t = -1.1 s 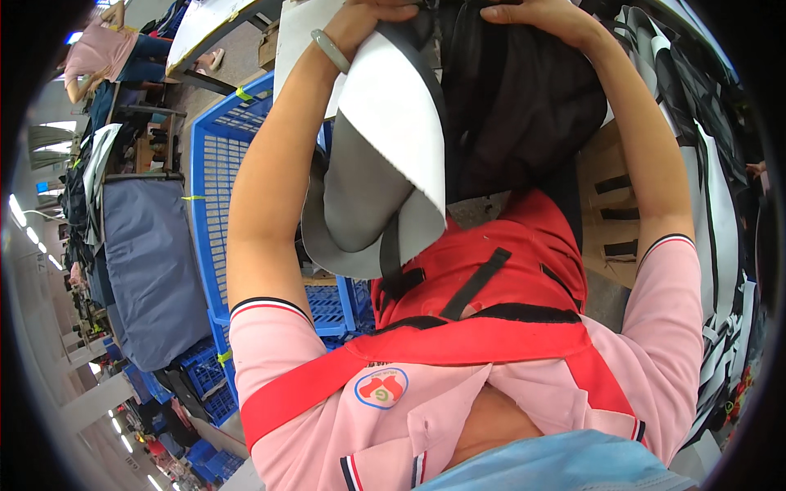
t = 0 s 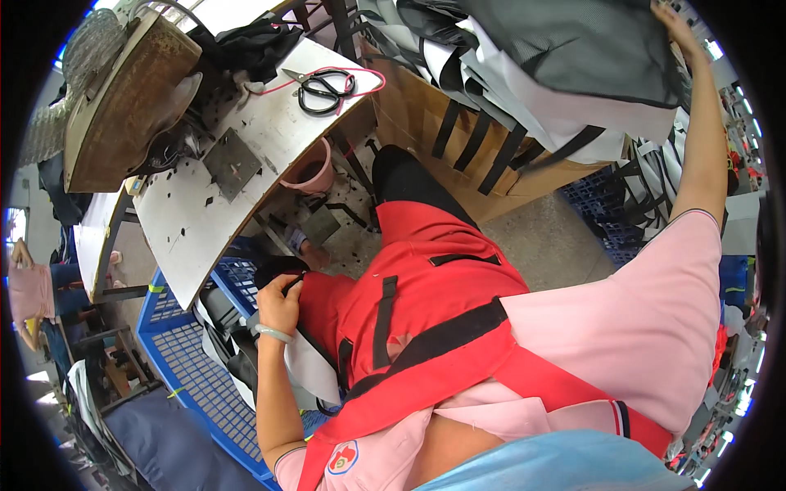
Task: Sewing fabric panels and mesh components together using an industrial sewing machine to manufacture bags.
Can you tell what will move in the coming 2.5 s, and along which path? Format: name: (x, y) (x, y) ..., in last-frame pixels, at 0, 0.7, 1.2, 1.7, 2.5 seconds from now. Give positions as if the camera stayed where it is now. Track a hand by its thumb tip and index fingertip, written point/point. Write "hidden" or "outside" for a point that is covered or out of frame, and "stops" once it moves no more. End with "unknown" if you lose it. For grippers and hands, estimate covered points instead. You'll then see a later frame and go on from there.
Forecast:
gray and white fabric panel with black mesh: (307, 360) (311, 306) (303, 318) (302, 323) (306, 325)
black-handled scissors with pink cord: (318, 86) (316, 90) (326, 214) (318, 239) (318, 238)
left hand: (299, 284)/(297, 278) (267, 220)/(269, 210) (255, 246)/(258, 232) (252, 253)/(259, 238) (254, 256)/(258, 239)

